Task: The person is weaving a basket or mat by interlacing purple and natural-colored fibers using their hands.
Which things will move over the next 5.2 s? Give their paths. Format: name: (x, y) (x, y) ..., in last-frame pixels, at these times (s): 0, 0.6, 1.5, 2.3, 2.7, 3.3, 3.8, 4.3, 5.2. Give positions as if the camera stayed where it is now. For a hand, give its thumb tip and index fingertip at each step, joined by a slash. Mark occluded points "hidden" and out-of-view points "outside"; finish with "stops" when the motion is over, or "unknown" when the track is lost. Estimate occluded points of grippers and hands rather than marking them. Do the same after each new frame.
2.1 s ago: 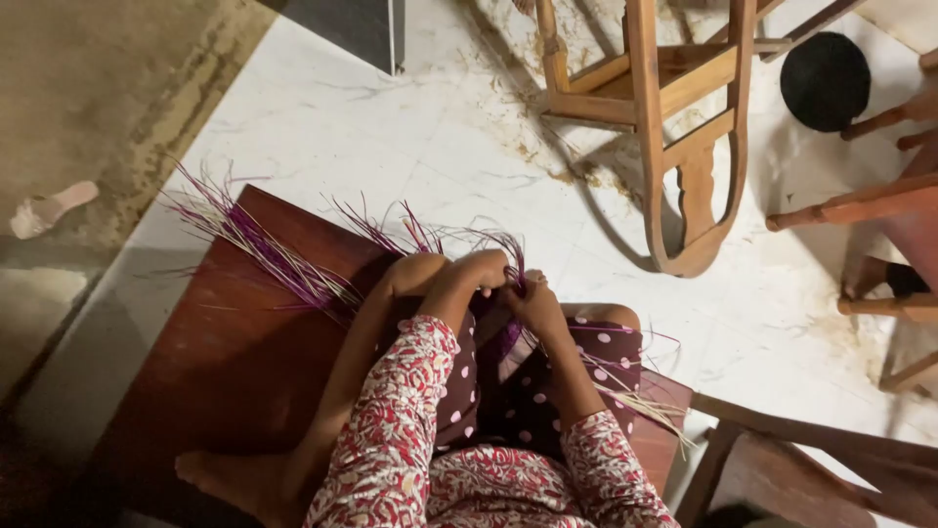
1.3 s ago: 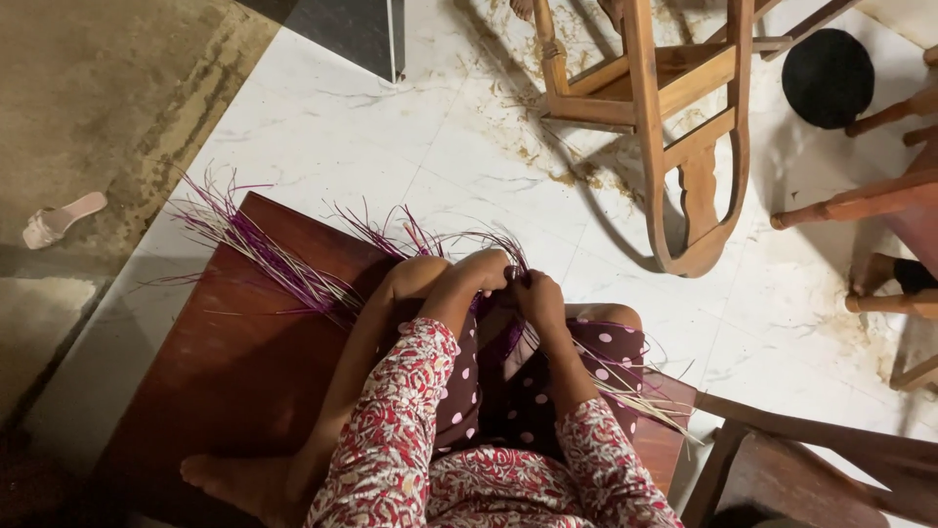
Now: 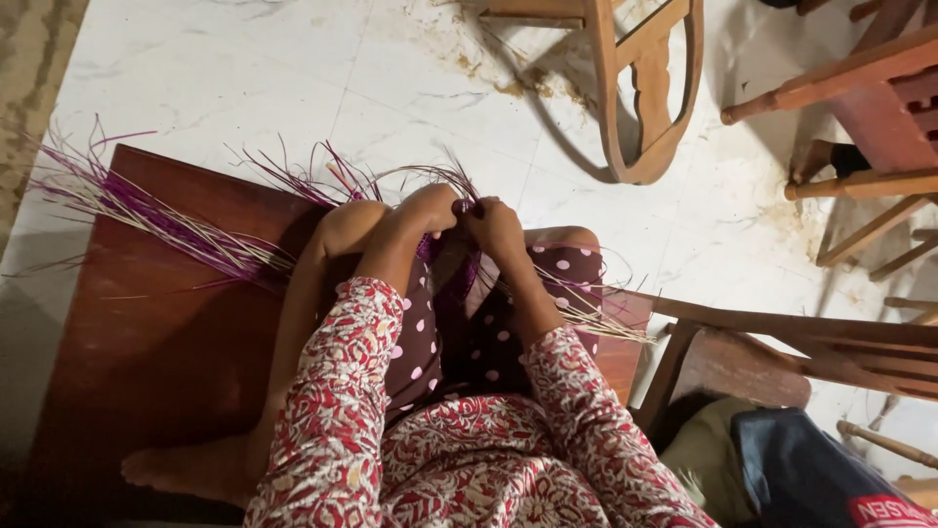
right hand: (463, 215)/(474, 215) (449, 237)/(455, 238) (465, 215)/(476, 210) (462, 207)/(466, 211) (466, 214)/(477, 216) (464, 211)/(475, 203) (453, 235)/(463, 246) (476, 227)/(485, 242) (458, 233)/(466, 236)

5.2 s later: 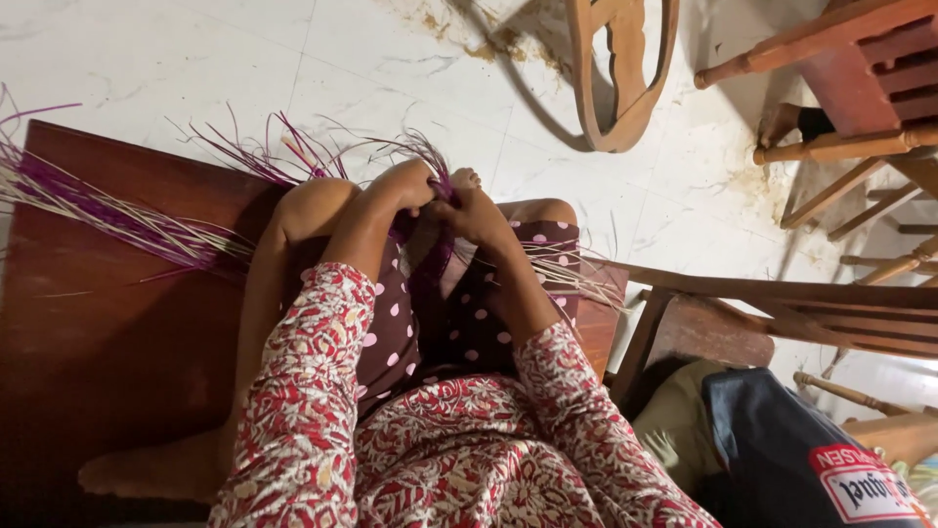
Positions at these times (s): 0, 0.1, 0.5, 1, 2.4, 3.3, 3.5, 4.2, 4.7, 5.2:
left hand: (428, 195)/(431, 199) (422, 195)/(427, 195) (430, 204)/(435, 206) (435, 200)/(438, 196) (429, 203)/(433, 196) (433, 197)/(435, 193) (436, 200)/(438, 191) (440, 194)/(441, 193) (438, 202)/(441, 200) (449, 168)/(444, 169)
right hand: (431, 212)/(439, 215) (426, 216)/(438, 221) (444, 205)/(450, 213) (443, 192)/(455, 187) (448, 198)/(453, 207) (430, 216)/(445, 224) (445, 210)/(451, 219) (453, 192)/(463, 190) (455, 199)/(458, 206) (451, 177)/(446, 165)

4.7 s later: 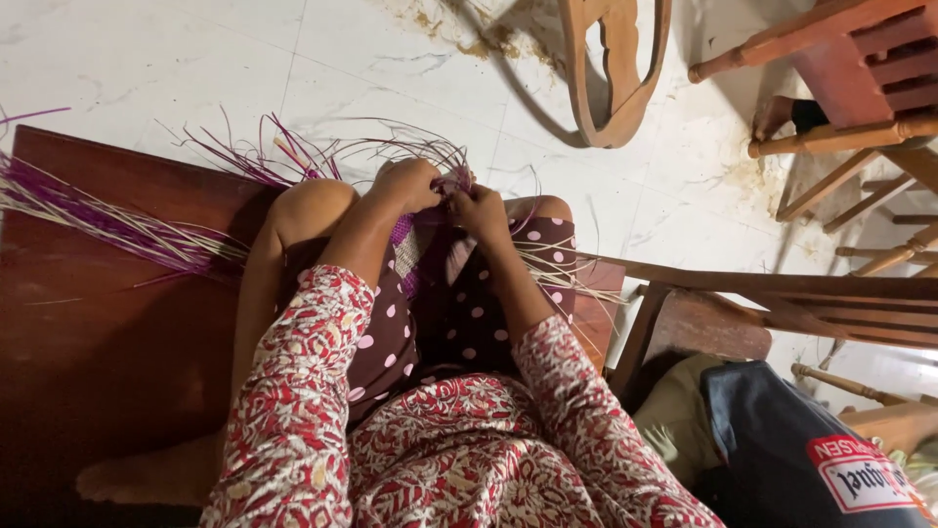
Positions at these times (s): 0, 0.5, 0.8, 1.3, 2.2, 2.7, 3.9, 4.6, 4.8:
left hand: (433, 199)/(435, 197) (443, 165)/(437, 165) (439, 168)/(434, 170) (431, 166)/(428, 161) (399, 126)/(392, 128) (347, 48)/(348, 22) (426, 183)/(428, 187) (412, 185)/(415, 177) (421, 189)/(412, 181)
right hand: (450, 196)/(453, 203) (445, 174)/(439, 162) (428, 220)/(443, 200) (415, 211)/(441, 191) (469, 261)/(461, 246) (516, 366)/(543, 386) (439, 198)/(434, 201) (456, 173)/(462, 184) (590, 115)/(583, 138)

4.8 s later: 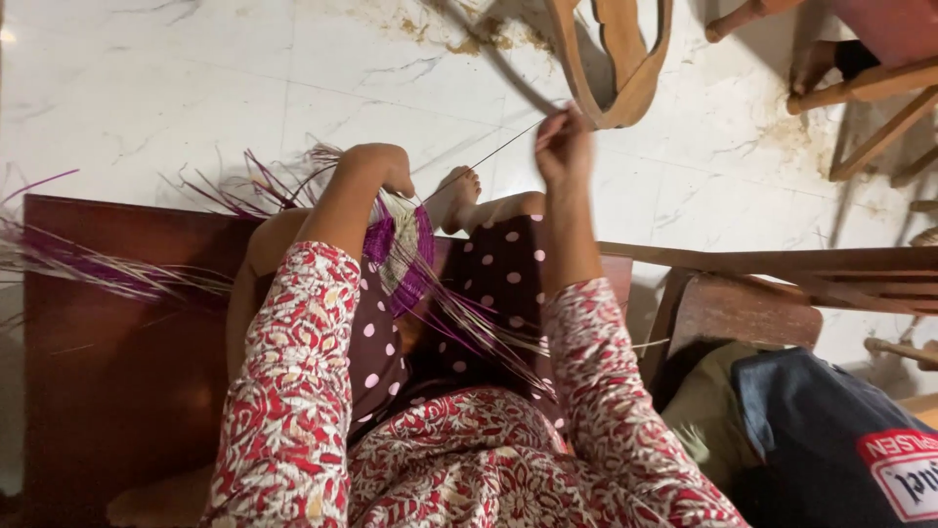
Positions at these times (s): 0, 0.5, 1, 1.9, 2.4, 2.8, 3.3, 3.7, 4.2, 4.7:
left hand: (406, 197)/(398, 191) (417, 184)/(412, 191) (413, 185)/(410, 189) (410, 196)/(410, 193) (422, 199)/(421, 192) (431, 193)/(417, 192) (415, 192)/(411, 192) (419, 199)/(420, 194) (410, 190)/(411, 193) (424, 185)/(428, 188)
right hand: (573, 98)/(566, 124) (419, 194)/(424, 201) (414, 183)/(414, 197) (414, 195)/(426, 210) (431, 176)/(430, 190) (589, 91)/(583, 93) (420, 190)/(436, 198) (512, 141)/(509, 153) (425, 178)/(432, 182) (521, 126)/(510, 144)

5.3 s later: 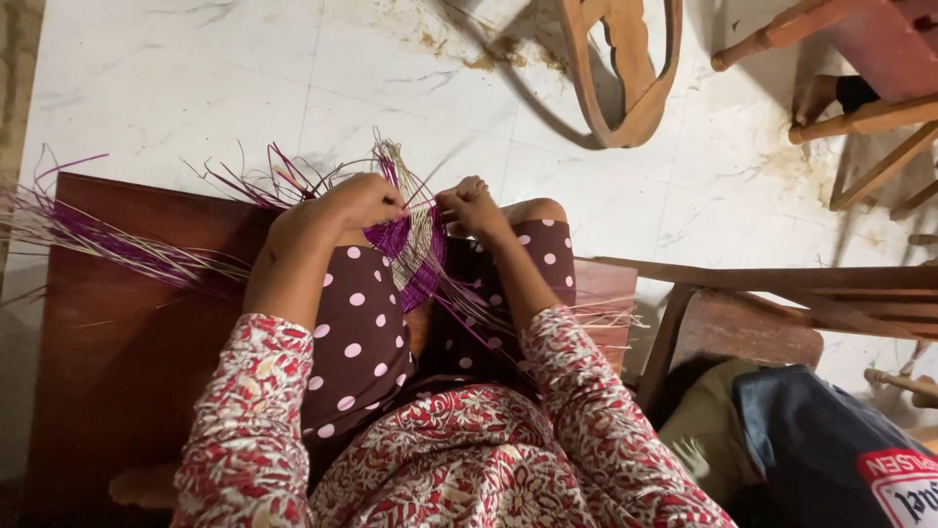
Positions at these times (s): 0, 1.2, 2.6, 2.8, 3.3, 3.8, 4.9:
left hand: (402, 215)/(406, 219) (370, 203)/(371, 199) (377, 227)/(387, 213) (385, 227)/(390, 217) (390, 225)/(391, 220) (380, 219)/(393, 220) (379, 212)/(389, 221)
right hand: (434, 196)/(435, 203) (435, 211)/(433, 204) (439, 217)/(440, 211) (440, 217)/(439, 207) (441, 213)/(435, 202) (391, 229)/(399, 232) (372, 229)/(382, 231)

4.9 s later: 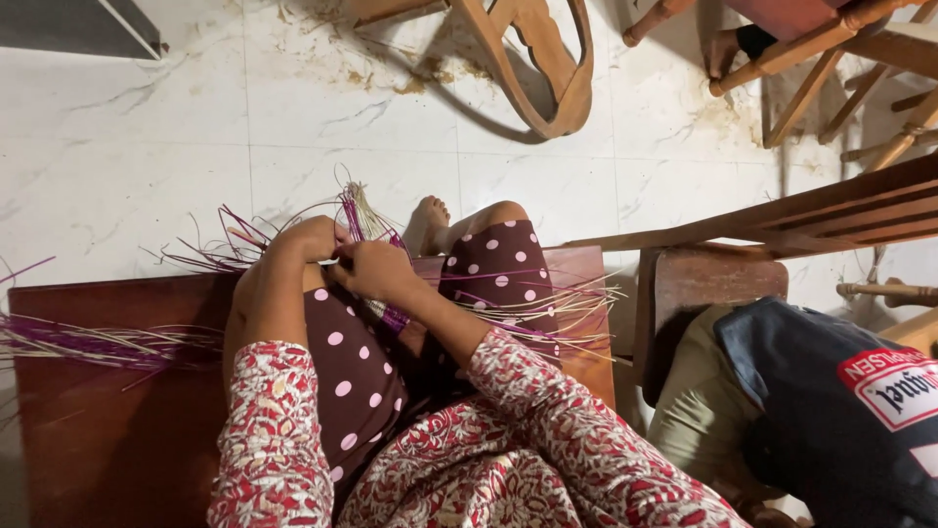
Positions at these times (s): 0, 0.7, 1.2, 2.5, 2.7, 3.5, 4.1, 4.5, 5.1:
left hand: (337, 250)/(350, 257) (341, 246)/(355, 249) (349, 253)/(353, 251) (344, 260)/(342, 267) (351, 260)/(344, 267) (360, 261)/(346, 261) (358, 264)/(348, 264) (344, 262)/(339, 263) (356, 259)/(349, 262)
right hand: (333, 268)/(344, 267) (348, 265)/(363, 266) (353, 260)/(368, 263) (328, 292)/(339, 295) (348, 279)/(360, 270) (356, 250)/(367, 248) (356, 261)/(371, 268) (350, 243)/(367, 246) (357, 256)/(373, 261)

